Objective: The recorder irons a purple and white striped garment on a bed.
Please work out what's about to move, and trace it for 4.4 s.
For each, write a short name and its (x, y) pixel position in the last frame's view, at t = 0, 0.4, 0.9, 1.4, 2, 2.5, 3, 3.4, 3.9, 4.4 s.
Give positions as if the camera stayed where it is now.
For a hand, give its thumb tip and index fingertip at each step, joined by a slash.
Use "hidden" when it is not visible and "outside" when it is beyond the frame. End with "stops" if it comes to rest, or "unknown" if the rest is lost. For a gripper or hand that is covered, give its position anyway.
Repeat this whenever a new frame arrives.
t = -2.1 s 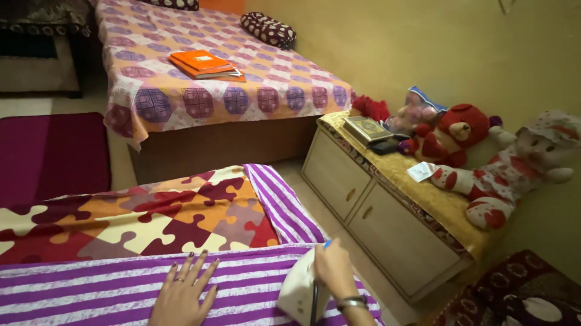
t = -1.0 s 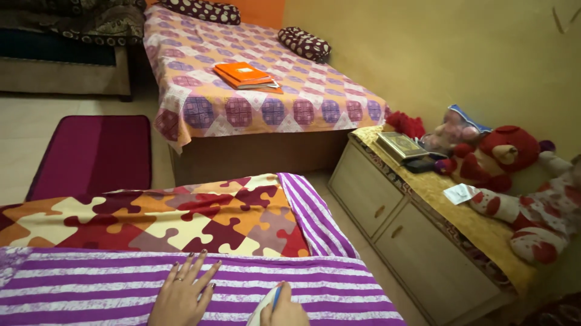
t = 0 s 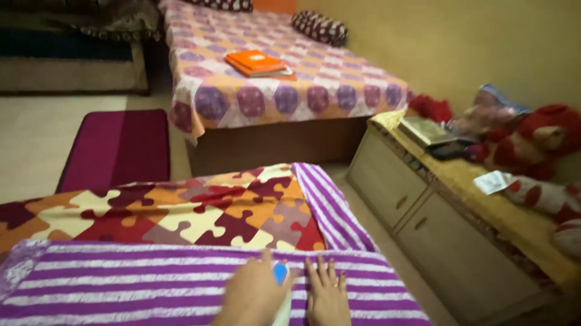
white iron with blue handle: (274, 299) (251, 276) outside (208, 279) (206, 315) (225, 318) (237, 321) stops
left hand: (290, 272)/(263, 253) (269, 245)/(270, 239) (257, 321)/(251, 304) (234, 240)/(225, 225) (208, 291)/(203, 249) (244, 295)/(236, 281) (258, 297)/(248, 279) stops
right hand: (311, 286)/(311, 259) (306, 285)/(308, 259) (300, 285)/(309, 260) (296, 282)/(310, 255) (290, 281)/(304, 256) (246, 313)/(249, 295) (245, 316)/(255, 312) (259, 319)/(247, 304) (236, 316)/(250, 301) (247, 314)/(253, 299)

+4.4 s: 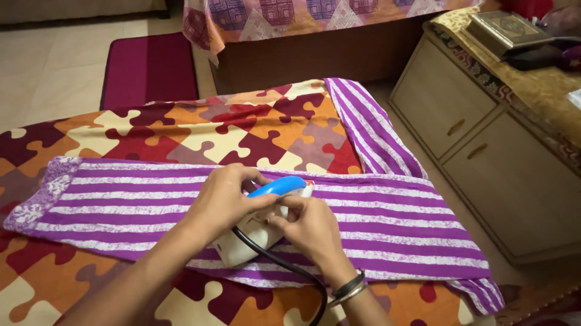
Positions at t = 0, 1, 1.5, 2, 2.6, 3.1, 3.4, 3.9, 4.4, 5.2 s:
white iron with blue handle: (259, 224) (257, 221) (255, 221) (254, 221) (259, 214) (267, 225) (266, 224) (264, 226) (263, 226) (263, 237)
left hand: (275, 198)/(266, 186) (276, 196)/(264, 183) (272, 197)/(261, 184) (271, 196)/(259, 182) (269, 195)/(259, 180) (265, 208)/(262, 166) (262, 214)/(263, 164) (264, 222)/(265, 163) (264, 215)/(264, 164) (252, 212)/(256, 195)
right hand: (267, 218)/(273, 206) (263, 215)/(269, 203) (262, 217)/(266, 202) (261, 219)/(266, 201) (315, 182)/(316, 185) (301, 184)/(292, 173) (300, 187)/(292, 174) (298, 189)/(289, 176) (295, 187)/(288, 177) (296, 191)/(286, 181)

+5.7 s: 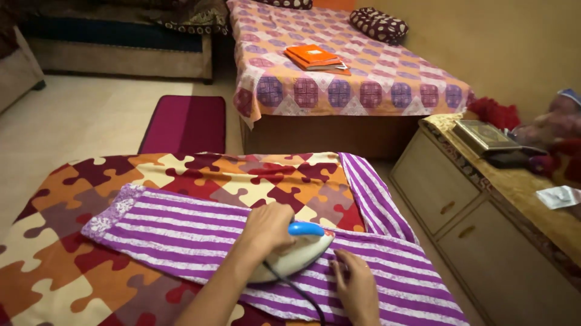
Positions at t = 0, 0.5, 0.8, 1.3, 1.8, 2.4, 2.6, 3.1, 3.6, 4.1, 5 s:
white iron with blue handle: (286, 252) (277, 250) (277, 256) (277, 264) (278, 240) (245, 283) (243, 267) (242, 240) (273, 243) (277, 264) (274, 260)
left hand: (282, 246)/(282, 236) (315, 238)/(304, 235) (309, 228)/(305, 233) (319, 240)/(301, 244) (301, 213)/(300, 219) (281, 286)/(260, 277) (278, 266)/(257, 257) (271, 232)/(256, 227) (311, 230)/(292, 226) (316, 256)/(297, 250) (317, 238)/(298, 241)
right hand: (334, 261)/(337, 250) (334, 268)/(339, 245) (337, 263)/(345, 242) (336, 263)/(342, 241) (337, 253)/(344, 232) (336, 257)/(344, 235) (333, 259)/(345, 236) stops

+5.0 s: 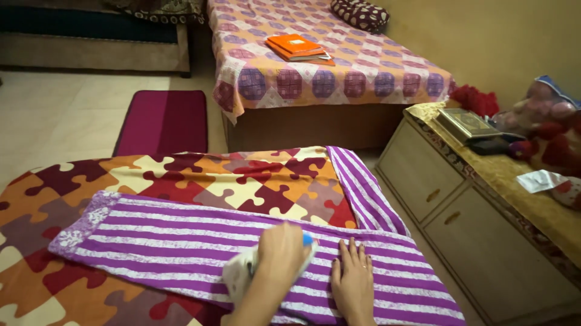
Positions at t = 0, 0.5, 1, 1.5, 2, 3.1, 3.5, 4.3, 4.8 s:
white iron with blue handle: (268, 269) (260, 256) (254, 261) (248, 257) (235, 270) (166, 282) (118, 213) (90, 246) (102, 239)
left hand: (313, 243)/(293, 246) (305, 239)/(283, 238) (296, 251)/(275, 245) (291, 233)/(272, 237) (279, 245)/(258, 248) (214, 244)/(193, 250) (133, 175)/(134, 182) (102, 209)/(98, 227) (99, 208)/(96, 215)
right hand: (336, 260)/(344, 241) (335, 260)/(342, 240) (333, 261)/(342, 240) (316, 262)/(316, 238) (316, 264)/(316, 239) (276, 249)/(274, 222) (253, 236)/(252, 213) stops

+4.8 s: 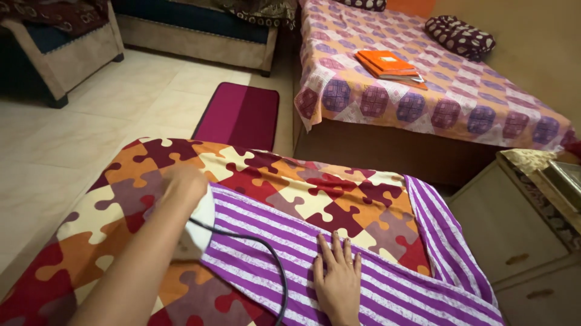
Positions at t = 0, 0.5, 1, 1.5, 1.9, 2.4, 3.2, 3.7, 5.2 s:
white iron with blue handle: (188, 221) (184, 229) (192, 228) (201, 241) (224, 228) (286, 262) (349, 295) outside outside
left hand: (192, 192)/(187, 197) (189, 194)/(186, 197) (205, 189)/(199, 207) (222, 199)/(211, 206) (246, 191)/(236, 203) (305, 219)/(299, 224) (289, 236)/(274, 209) stops
right hand: (318, 257)/(322, 234) (317, 258)/(321, 235) (316, 260)/(320, 236) (318, 260)/(322, 237) (320, 261)/(324, 239) (355, 288)/(357, 262) (370, 254)/(375, 247) outside/(473, 284) outside

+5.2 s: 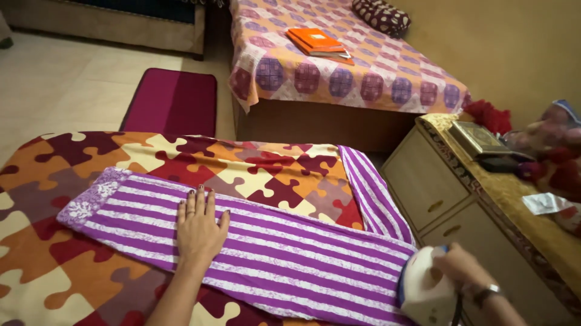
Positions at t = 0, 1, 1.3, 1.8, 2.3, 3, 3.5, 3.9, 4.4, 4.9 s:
white iron with blue handle: (429, 285) (420, 289) (420, 294) (428, 278) (360, 263) (301, 268) (202, 242) (142, 226) (66, 301) (99, 285)
left hand: (227, 211)/(210, 189) (228, 210)/(211, 189) (229, 213)/(212, 191) (228, 212)/(211, 190) (227, 212)/(210, 189) (184, 208)/(174, 185) (63, 211)/(47, 195) (13, 202)/(19, 185) (67, 203)/(63, 191) (165, 195)/(175, 170)
right hand: (437, 256)/(443, 257) (431, 259)/(439, 259) (433, 263)/(441, 260) (434, 241)/(436, 248) (349, 237)/(341, 219) (302, 231)/(309, 221) (177, 188)/(186, 189) (90, 197)/(87, 184) (18, 306)/(38, 286) (341, 256)/(345, 224)

